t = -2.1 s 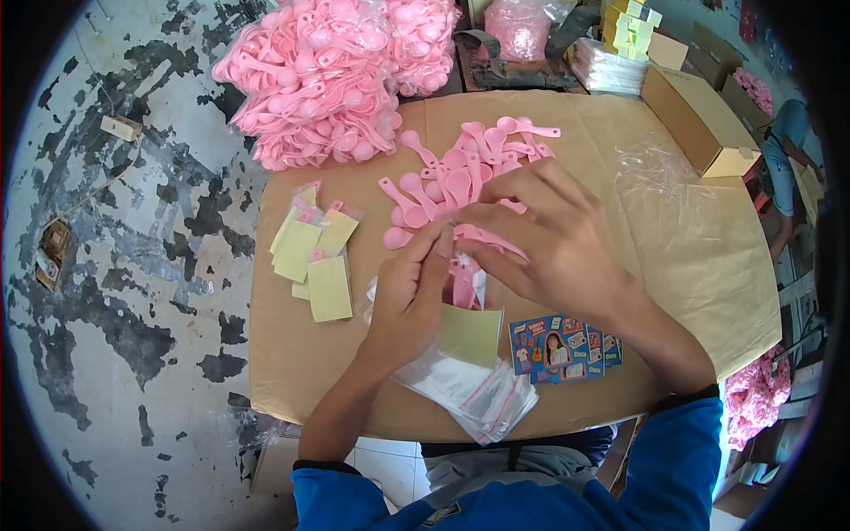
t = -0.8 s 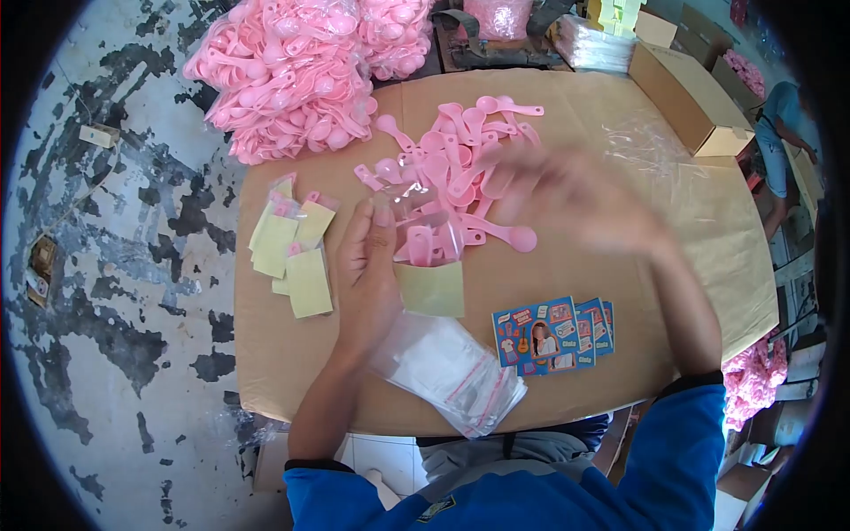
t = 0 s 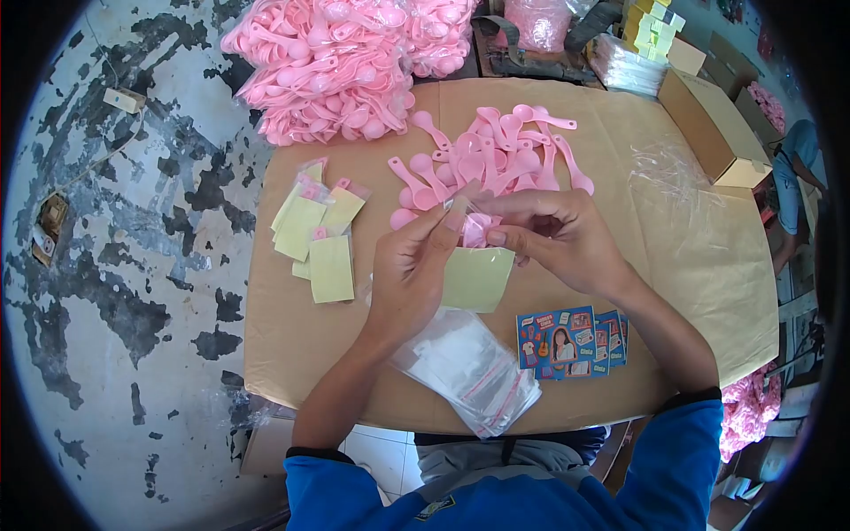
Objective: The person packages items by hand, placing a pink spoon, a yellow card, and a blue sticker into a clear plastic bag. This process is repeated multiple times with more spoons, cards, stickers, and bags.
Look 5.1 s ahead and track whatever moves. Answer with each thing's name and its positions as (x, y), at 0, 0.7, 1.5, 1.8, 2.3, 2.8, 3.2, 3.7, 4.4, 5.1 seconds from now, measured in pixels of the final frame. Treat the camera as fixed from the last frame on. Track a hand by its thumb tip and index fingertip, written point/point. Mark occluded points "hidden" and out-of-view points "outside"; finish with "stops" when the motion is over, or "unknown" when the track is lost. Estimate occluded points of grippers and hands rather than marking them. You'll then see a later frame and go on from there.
clear packet with pink spoon and yellow card: (475, 267) (497, 284) (391, 243) (320, 278) stops
clear plastic bag: hidden hidden hidden (436, 334) (504, 292) (423, 234) (397, 228) (400, 223) (451, 248) (427, 232)
blue picture card with yellow back: (555, 341) (555, 341) (555, 341) (555, 341) (555, 341) (554, 346) (543, 279) (490, 244) (444, 240) (383, 237)
left hand: (459, 213)/(478, 191) (443, 247)/(473, 243) (360, 216)/(356, 191) (312, 224)/(310, 198) (442, 379)/(451, 357) (443, 208)/(465, 197) (425, 206)/(442, 198) (438, 208)/(453, 191) (464, 231)/(458, 181) (457, 242)/(418, 188)
right hand: (499, 235)/(481, 209) (538, 233)/(524, 243) (483, 292)/(492, 264) (478, 338)/(495, 317) (514, 263)/(510, 260) (568, 333)/(570, 307) (566, 278)/(569, 267) (506, 249)/(496, 237) (484, 253)/(475, 246) (540, 167)/(517, 203)

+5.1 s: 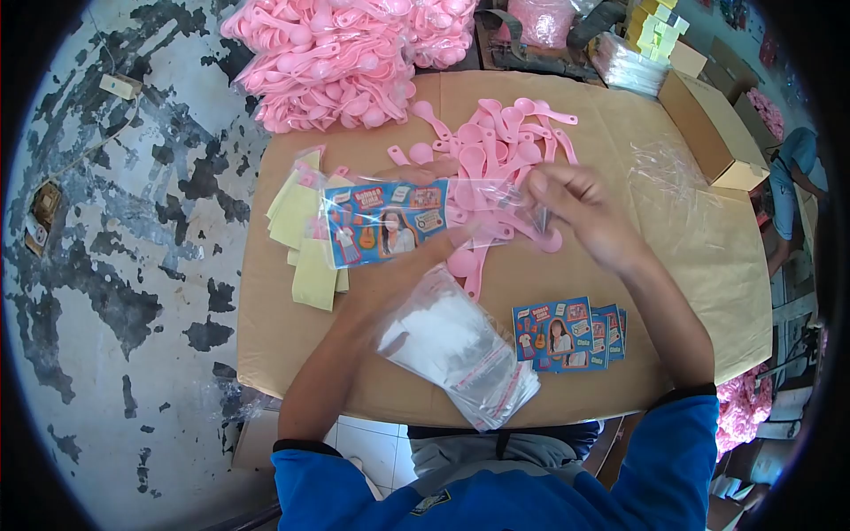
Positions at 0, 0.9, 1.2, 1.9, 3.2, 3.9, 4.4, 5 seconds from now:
clear plastic bag: (432, 219) (408, 191) (407, 189) (587, 192) (482, 302) (472, 264) (478, 261) (473, 257)
blue picture card with yellow back: (386, 223) (352, 200) (348, 202) (541, 197) (481, 330) (471, 288) (480, 283) (471, 271)
pink plastic spoon: (535, 234) (511, 169) (520, 178) (601, 193) (488, 279) (466, 240) (478, 228) (472, 220)
left hand: (463, 229)/(423, 175) (388, 184)/(380, 147) (394, 186)/(378, 148) (418, 180)/(425, 157) (469, 246)/(482, 211) (440, 193)/(466, 189) (447, 201)/(475, 175) (453, 207)/(472, 190)
right hand: (547, 157)/(523, 193) (550, 173)/(544, 163) (552, 174)/(552, 155) (650, 178)/(640, 121) (505, 231)/(512, 207) (660, 152)/(657, 144) (486, 255)/(471, 224) (507, 213)/(487, 199)

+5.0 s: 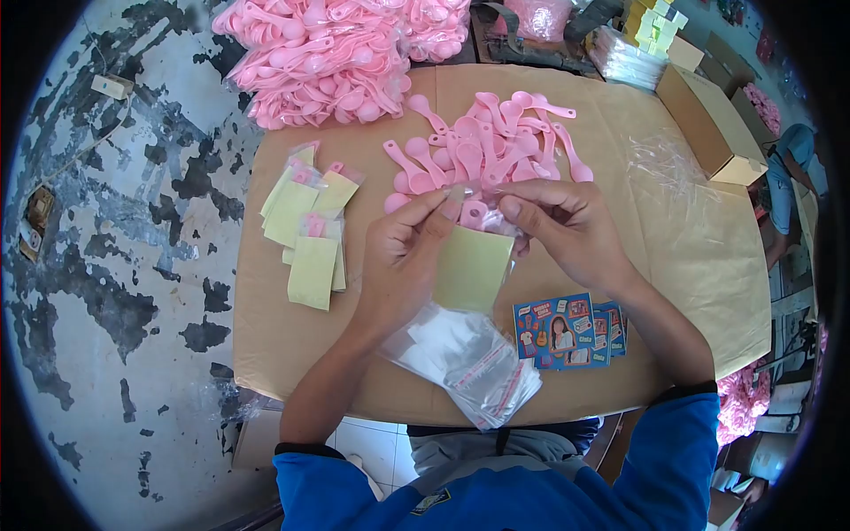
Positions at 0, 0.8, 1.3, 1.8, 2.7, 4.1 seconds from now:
clear plastic bag: (474, 255) (481, 278) (475, 265) (312, 247) (328, 283) (328, 283)
blue picture card with yellow back: (473, 269) (480, 290) (470, 280) (311, 260) (328, 289) (328, 289)
pink plastic spoon: (473, 216) (487, 237) (481, 228) (306, 204) (336, 245) (336, 245)
clear plastic bag: hidden hidden hidden (436, 328) (440, 221) (454, 214)
blue picture card with yellow back: (552, 328) (552, 328) (552, 328) (552, 328) (555, 331) (459, 225)
left hand: (453, 203)/(472, 186) (437, 241)/(463, 240) (460, 268)/(440, 238) (304, 200)/(298, 164) (458, 205)/(483, 199) (474, 213)/(485, 210)
right hand: (509, 209)/(487, 195) (535, 241)/(511, 243) (526, 216)/(518, 187) (483, 330)/(507, 313) (560, 315)/(566, 289) (490, 238)/(480, 240)

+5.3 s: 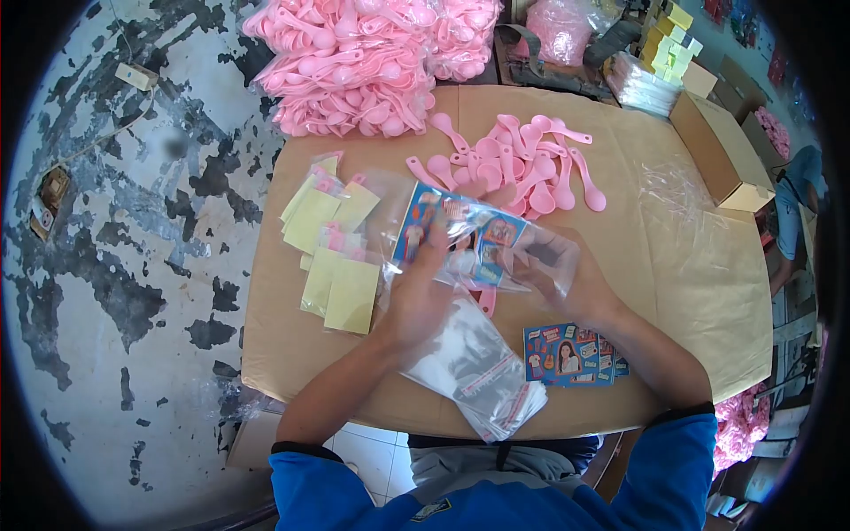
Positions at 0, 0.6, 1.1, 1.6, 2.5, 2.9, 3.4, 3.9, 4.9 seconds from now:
clear plastic bag: (471, 242) (471, 265) (436, 219) (418, 201) (454, 223) (460, 223) (497, 214) (565, 240) (511, 310)
blue picture card with yellow back: (458, 239) (429, 262) (388, 220) (372, 208) (404, 227) (409, 228) (449, 221) (542, 259) (507, 339)
pink plastic spoon: (588, 185) (588, 185) (585, 179) (616, 182) (538, 214) (524, 221) (534, 223) (536, 244) (528, 289)
left hand: (439, 218)/(473, 194) (498, 272)/(496, 278) (464, 222)/(430, 183) (414, 198)/(405, 162) (451, 221)/(440, 175) (462, 233)/(450, 184) (470, 234)/(460, 179) (523, 282)/(502, 198) (486, 260)/(496, 208)
right hand: (504, 261)/(491, 253) (508, 254)/(504, 263) (584, 174)/(592, 169) (587, 183)/(573, 175) (563, 234)/(557, 204) (546, 232)/(538, 211) (569, 218)/(558, 208) (606, 205)/(611, 209) (531, 233)/(533, 205)

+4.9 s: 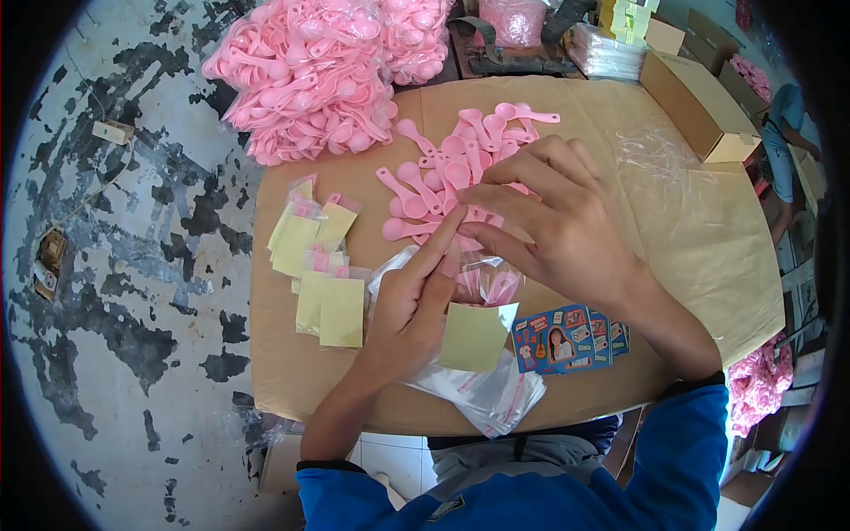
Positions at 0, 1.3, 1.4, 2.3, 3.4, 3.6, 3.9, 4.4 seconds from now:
clear plastic bag: (479, 308) (450, 262) (451, 259) (445, 277) (463, 278) (356, 257) (306, 318) (306, 318)
blue picture card with yellow back: (475, 337) (452, 286) (453, 284) (447, 297) (466, 292) (361, 268) (305, 325) (305, 325)
pink plastic spoon: (494, 284) (465, 230) (465, 229) (451, 244) (465, 236) (337, 205) (326, 286) (326, 286)
clear plastic bag: hidden hidden hidden hidden hidden hidden (434, 335) (447, 300)
left hand: (447, 262)/(452, 209) (409, 216)/(424, 199) (408, 213)/(424, 195) (412, 215)/(443, 195) (449, 279)/(420, 268) (320, 235)/(299, 241) (308, 246)/(302, 232) (436, 373)/(450, 346)
right hand: (486, 229)/(480, 201) (653, 106)/(643, 94) (645, 88)/(629, 67) (472, 245)/(455, 233) (488, 245)/(475, 213) (479, 298)/(483, 264) (483, 348)/(505, 326) (498, 294)/(504, 293)

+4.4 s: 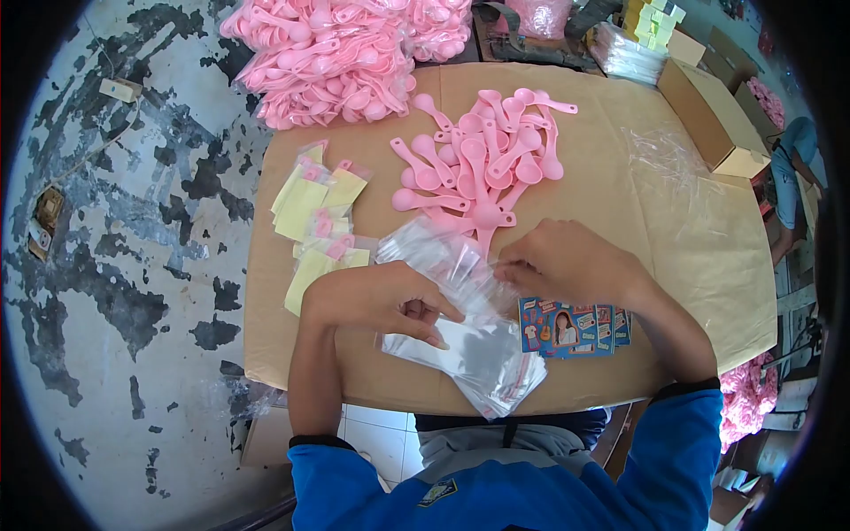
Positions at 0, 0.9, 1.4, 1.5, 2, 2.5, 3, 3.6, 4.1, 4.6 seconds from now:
clear plastic bag: (458, 272) (409, 211) (415, 210) (416, 213) (437, 213) (459, 236) (466, 215) (423, 207) (416, 195) (419, 204)
blue picture card with yellow back: (558, 327) (553, 311) (489, 214) (487, 231) (451, 215) (424, 233) (426, 201) (364, 215) (364, 201) (362, 215)
pink plastic spoon: (550, 102) (550, 102) (550, 102) (550, 102) (550, 102) (550, 102) (550, 102) (550, 102) (551, 109) (496, 204)
left hand: (441, 346)/(456, 321) (432, 191)/(434, 172) (447, 196)/(449, 170) (448, 198)/(449, 173) (496, 241)/(489, 209) (460, 221)/(475, 171) (438, 199)/(434, 184) (452, 212)/(431, 176) (438, 204)/(403, 159) (429, 211)/(405, 153)
right hand: (511, 270)/(516, 270) (562, 299)/(574, 282) (504, 229)/(492, 224) (502, 235)/(490, 229) (486, 231)/(469, 219) (477, 239)/(463, 222) (479, 227)/(479, 219) (529, 153)/(518, 177) (561, 113)/(560, 108) (545, 213)/(522, 194)

